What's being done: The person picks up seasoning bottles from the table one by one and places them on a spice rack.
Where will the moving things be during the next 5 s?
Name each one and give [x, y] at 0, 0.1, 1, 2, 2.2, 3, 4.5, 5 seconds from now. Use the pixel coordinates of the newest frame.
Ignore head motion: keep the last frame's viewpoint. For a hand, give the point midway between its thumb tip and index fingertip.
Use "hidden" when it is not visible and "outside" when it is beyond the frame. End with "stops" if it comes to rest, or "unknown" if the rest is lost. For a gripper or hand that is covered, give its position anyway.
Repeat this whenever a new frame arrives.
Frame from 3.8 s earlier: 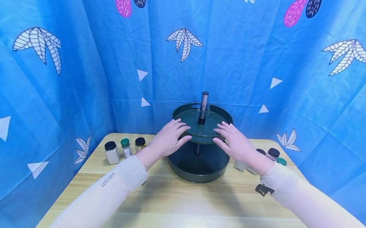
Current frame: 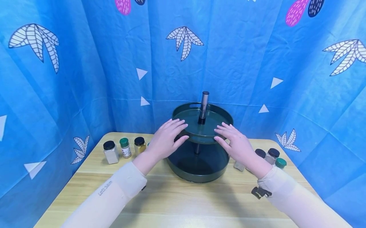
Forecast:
green-capped seasoning bottle with white label: [150, 145] [150, 145] [150, 145] [150, 145] [150, 145] [150, 145] [154, 154] [154, 153]
left hand: [186, 132] [184, 132] [168, 133] [159, 140] [159, 141] [156, 143] [154, 145] unknown

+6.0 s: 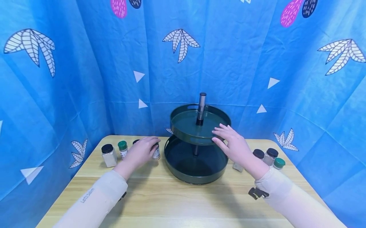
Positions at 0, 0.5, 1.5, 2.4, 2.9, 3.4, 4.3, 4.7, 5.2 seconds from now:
green-capped seasoning bottle with white label: [156, 152] [157, 145] [159, 133] [163, 119] [165, 112] [167, 106] [177, 108] [178, 112] [177, 114]
left hand: [157, 143] [158, 137] [161, 123] [162, 110] [163, 102] [166, 98] [176, 99] [178, 102] [179, 104]

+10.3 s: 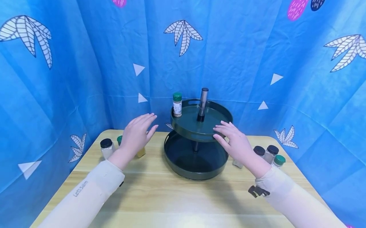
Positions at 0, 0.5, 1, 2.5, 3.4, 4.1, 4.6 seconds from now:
left hand: [154, 122] [150, 127] [146, 132] [142, 138] stops

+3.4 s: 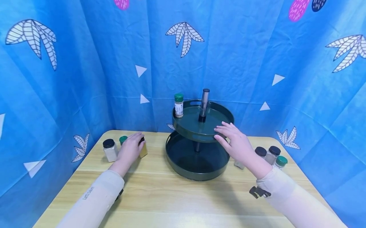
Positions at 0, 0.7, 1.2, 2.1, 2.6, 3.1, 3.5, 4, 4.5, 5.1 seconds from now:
black-capped jar of yellow seasoning: [142, 149] [143, 148] [143, 149] [145, 151] [147, 150] [148, 144] [152, 140] [154, 136] [156, 129] [159, 122]
left hand: [141, 139] [141, 139] [142, 139] [144, 140] [145, 139] [148, 132] [152, 129] [154, 125] [157, 117] [162, 109]

